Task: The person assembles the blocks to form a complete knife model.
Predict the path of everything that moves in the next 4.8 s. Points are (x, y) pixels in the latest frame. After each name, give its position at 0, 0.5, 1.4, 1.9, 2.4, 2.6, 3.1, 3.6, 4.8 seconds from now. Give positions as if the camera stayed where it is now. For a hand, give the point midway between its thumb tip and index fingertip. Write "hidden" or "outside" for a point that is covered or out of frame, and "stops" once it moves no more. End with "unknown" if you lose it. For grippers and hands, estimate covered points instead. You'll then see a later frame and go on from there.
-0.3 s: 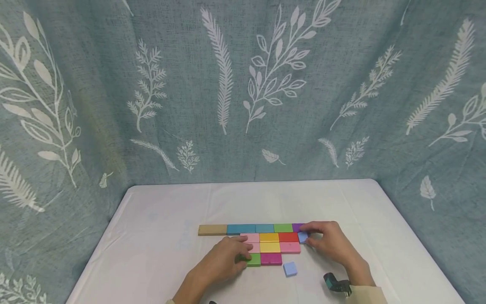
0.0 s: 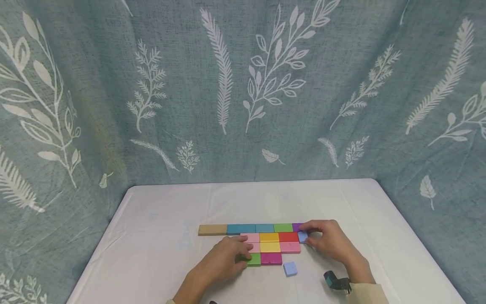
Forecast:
light blue square block: (290, 269) (290, 269) (290, 269) (290, 269) (290, 269) (290, 269) (290, 268) (293, 258) (287, 257)
right hand: (290, 232) (289, 232) (303, 228) (320, 242) (299, 254) (289, 257) (277, 262) (282, 255) (274, 253)

